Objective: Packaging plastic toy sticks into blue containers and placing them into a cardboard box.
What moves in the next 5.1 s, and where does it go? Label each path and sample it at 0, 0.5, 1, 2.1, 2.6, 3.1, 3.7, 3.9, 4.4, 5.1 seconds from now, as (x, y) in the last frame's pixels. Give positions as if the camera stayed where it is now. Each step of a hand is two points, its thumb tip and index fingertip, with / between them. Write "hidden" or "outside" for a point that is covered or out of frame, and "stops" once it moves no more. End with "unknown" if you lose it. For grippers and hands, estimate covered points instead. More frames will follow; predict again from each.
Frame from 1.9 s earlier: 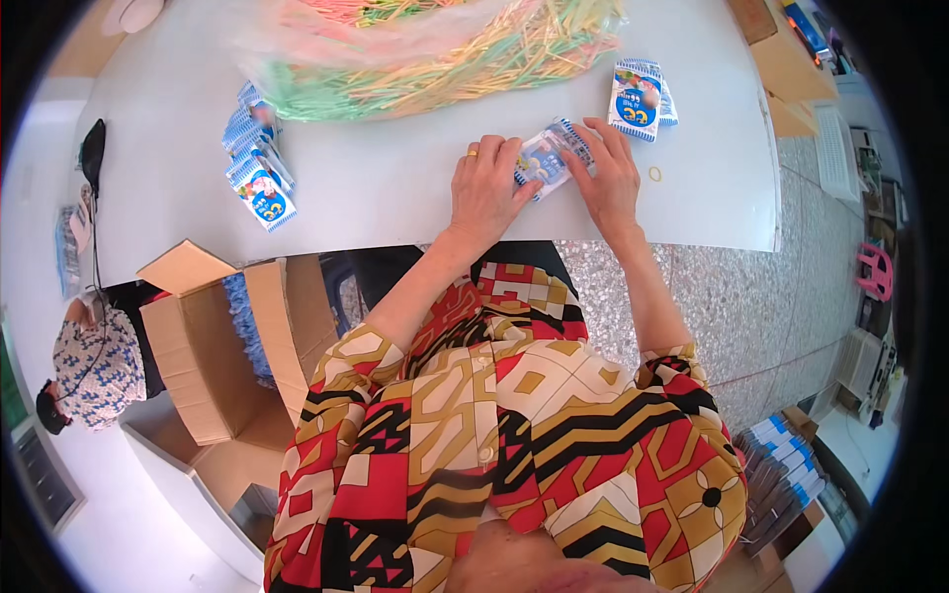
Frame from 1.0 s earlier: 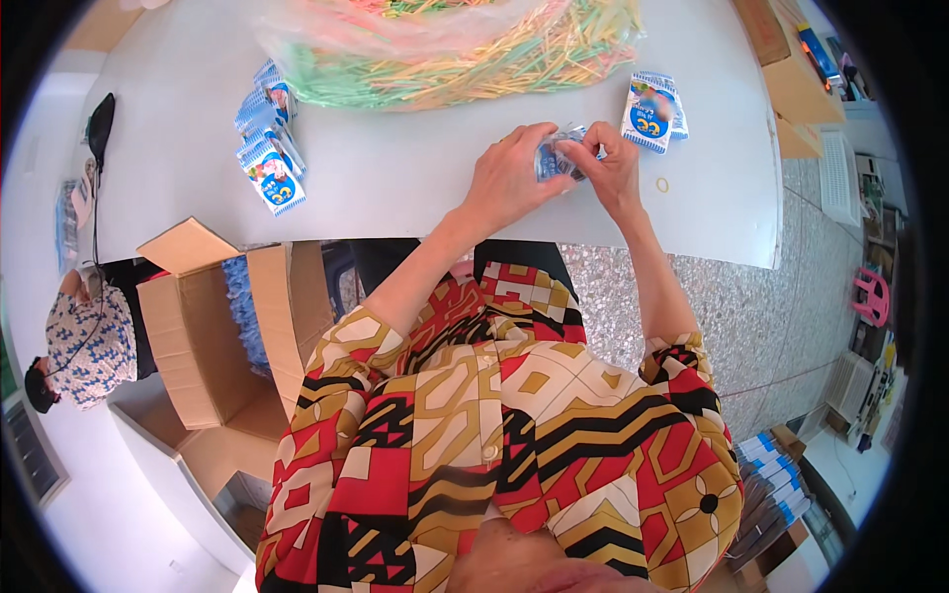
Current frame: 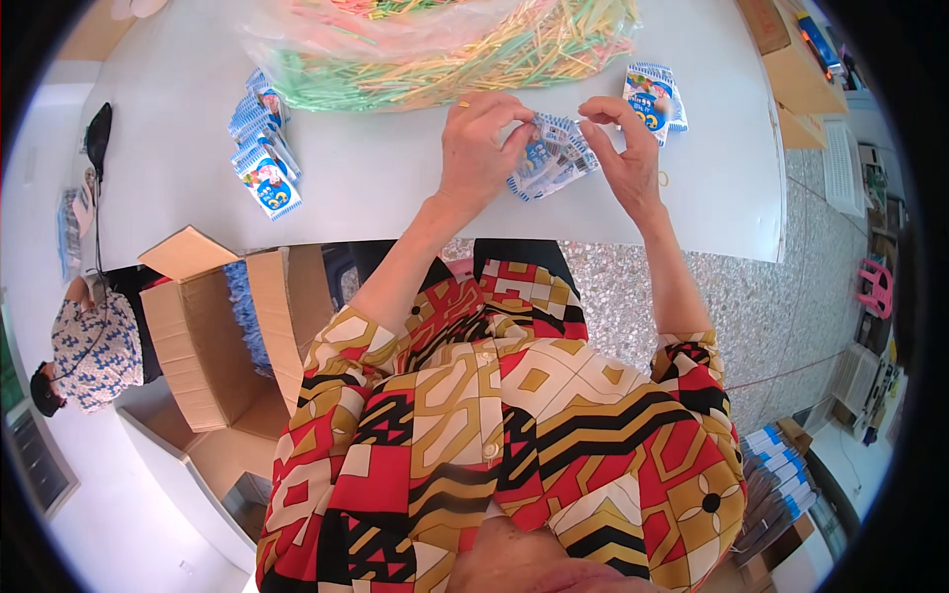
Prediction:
blue and white plastic pouch: (546, 145) (506, 174) (491, 179) (471, 170) (471, 178) (446, 177) (404, 143) (378, 138) (372, 113) (388, 126)
left hand: (527, 133)/(526, 122) (495, 162)/(500, 146) (477, 168)/(485, 158) (492, 207)/(503, 158) (482, 193)/(489, 164) (480, 178)/(471, 149) (440, 145)/(432, 128) (424, 131)/(411, 114) (401, 117)/(390, 130) (416, 128)/(403, 142)
right hand: (583, 128)/(587, 112) (544, 181)/(534, 173) (527, 180)/(525, 178) (495, 190)/(492, 175) (473, 191)/(467, 181) (457, 185)/(446, 178) (399, 154)/(393, 149) (371, 146)/(366, 138) outside outside

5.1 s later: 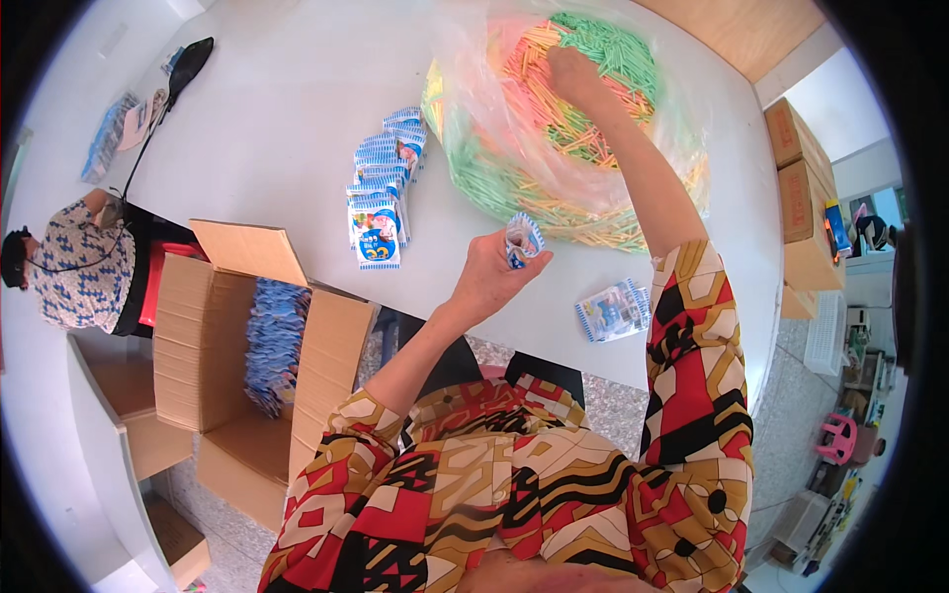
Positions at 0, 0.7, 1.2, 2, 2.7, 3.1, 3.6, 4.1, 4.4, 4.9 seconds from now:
blue and white plastic pouch: (520, 242) (523, 250) (498, 254) (534, 271) (542, 279) (551, 275) (548, 279) (548, 285) (544, 277) (550, 284)
bunch of pink and yellow plastic sticks: hidden (582, 80) (596, 224) (622, 239) (580, 260) (564, 269) (558, 278) (548, 278) (541, 265) hidden
left hand: (545, 256)/(525, 260) (545, 264)/(527, 267) (520, 266)/(501, 273) (546, 287)/(535, 271) (554, 290)/(547, 271) (559, 289)/(549, 277) (563, 291)/(543, 283) (552, 295)/(553, 270) (558, 297)/(548, 281) (557, 306)/(555, 269)
right hand: (551, 69)/(550, 63) (564, 85)/(574, 88) (568, 223)/(577, 225) (604, 248)/(603, 242) (563, 277)/(564, 270) (581, 250)/(557, 241) (583, 250)/(555, 230) (564, 275)/(541, 250) (586, 271)/(571, 245) (565, 283)/(552, 259)

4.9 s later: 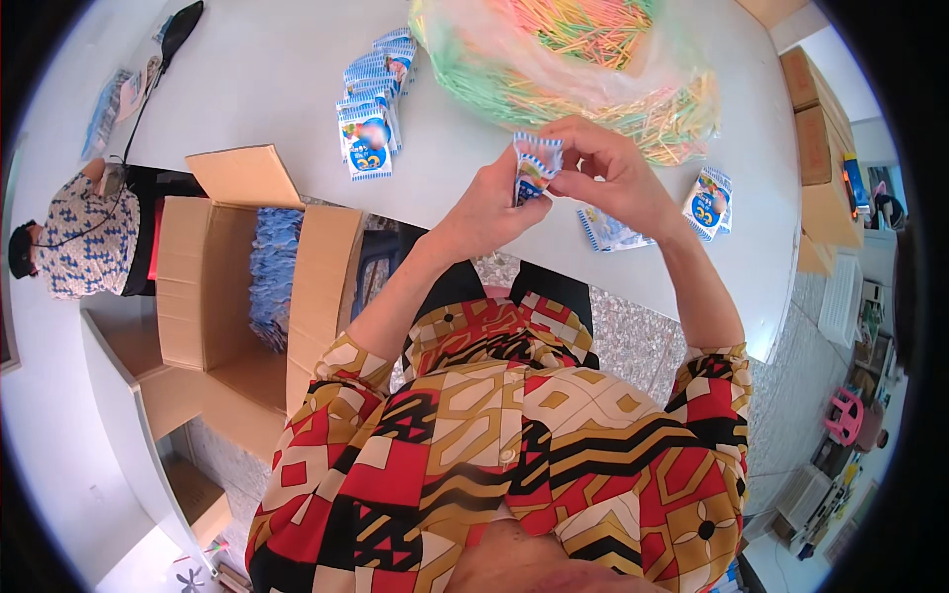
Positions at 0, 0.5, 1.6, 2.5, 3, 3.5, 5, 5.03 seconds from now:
blue and white plastic pouch: (534, 168) (504, 156) (363, 158) stops
blue and white plastic pouch: (609, 230) (609, 230) (609, 230) (623, 218) (622, 218) (612, 219) (514, 159) (516, 158)
left hand: (549, 201)/(545, 163) (477, 155)/(478, 150) (477, 183)/(470, 170) (591, 240)/(587, 197) (604, 246)/(605, 209) (598, 239)/(589, 212) (532, 190)/(519, 192) (534, 189)/(521, 191)
right hand: (553, 171)/(536, 145) (520, 150)/(521, 156) (624, 200)/(638, 181) (621, 218)/(622, 219) (589, 215)/(620, 229) (616, 251)/(615, 218) (577, 0)/(587, 1) outside/(587, 0)

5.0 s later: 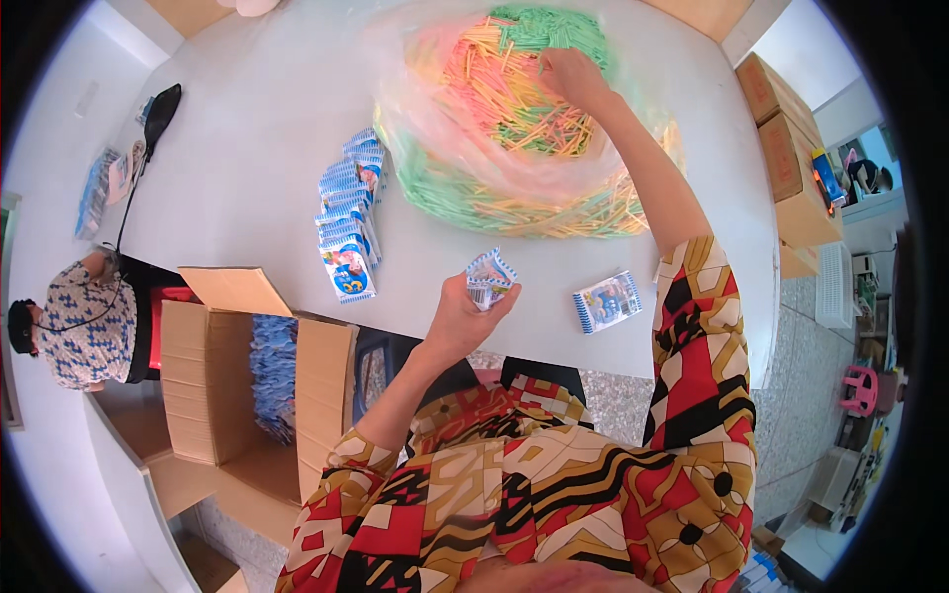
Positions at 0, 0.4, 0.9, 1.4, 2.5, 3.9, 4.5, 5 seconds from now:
blue and white plastic pouch: (489, 279) (495, 281) (502, 287) (504, 281) (522, 287) (519, 285) (507, 296) (474, 287)
bunch of yellow and pink plastic sticks: hidden hidden hidden (560, 85) (545, 254) (525, 265) (512, 264) (475, 260)
left hand: (512, 290)/(500, 293) (520, 296)/(510, 291) (523, 301)/(514, 293) (524, 297)/(514, 287) (520, 298)/(512, 271) (536, 296)/(530, 261) (529, 308)/(530, 259) (493, 301)/(485, 241)
right hand: (537, 73)/(548, 71) (537, 69)/(541, 61) (543, 76)/(546, 68) (543, 79)/(553, 88) (553, 264)/(551, 255) (524, 252)/(509, 249) (544, 245)/(508, 212) (506, 267)/(498, 258)

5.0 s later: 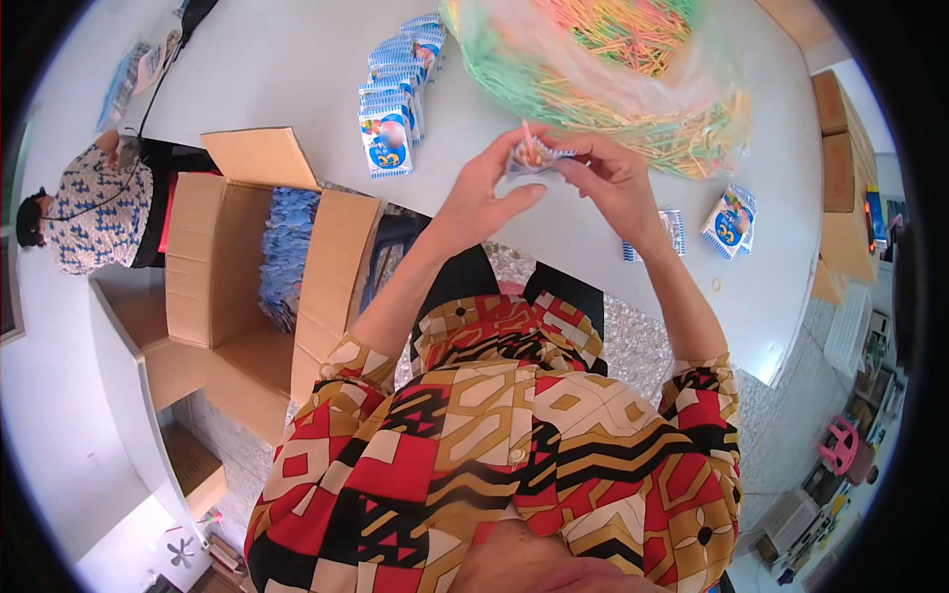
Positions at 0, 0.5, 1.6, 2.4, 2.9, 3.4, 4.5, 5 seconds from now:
blue and white plastic pouch: (537, 159) (517, 169) (415, 168) (389, 147) stops
bunch of yellow and pink plastic sticks: (529, 150) (510, 156) hidden hidden hidden hidden hidden hidden
left hand: (542, 196)/(543, 134) (498, 128)/(514, 136) (403, 163)/(401, 140) (385, 170)/(381, 157) (428, 182)/(415, 166) (634, 251)/(640, 212) (648, 260)/(646, 184) (634, 273)/(641, 237)
right hand: (562, 165)/(554, 154) (533, 175)/(526, 165) (433, 160)/(432, 159) (546, 171)/(546, 149) (648, 244)/(676, 221) (648, 241)/(679, 224) (663, 220)/(675, 231) (617, 223)/(657, 230)

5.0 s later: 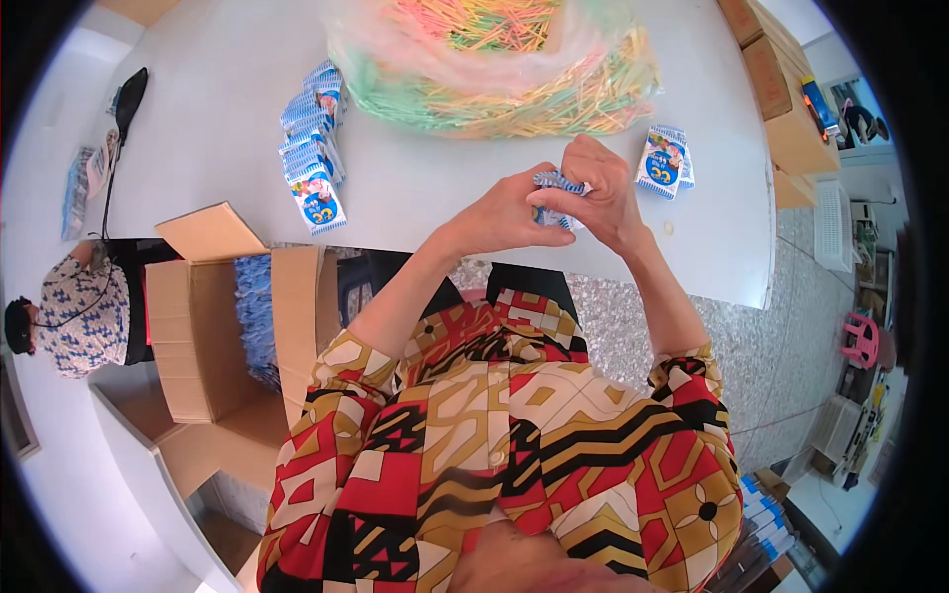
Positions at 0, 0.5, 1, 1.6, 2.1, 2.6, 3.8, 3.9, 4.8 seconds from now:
blue and white plastic pouch: (556, 199) (538, 185) (540, 206) (534, 215) (531, 219) (535, 220) (496, 198) (492, 199) (466, 154)
left hand: (568, 240)/(566, 204) (534, 204)/(529, 185) (541, 229)/(531, 208) (542, 245)/(538, 220) (539, 252)/(539, 225) (543, 251)/(542, 227) (521, 226)/(508, 188) (519, 223)/(507, 190) (493, 164)/(482, 161)
right hand: (530, 198)/(574, 191) (557, 203)/(562, 162) (567, 218)/(551, 187) (566, 224)/(555, 192) (564, 222)/(540, 189) (562, 238)/(561, 217) (510, 227)/(511, 215) (505, 226)/(509, 216) (486, 143)/(476, 133)

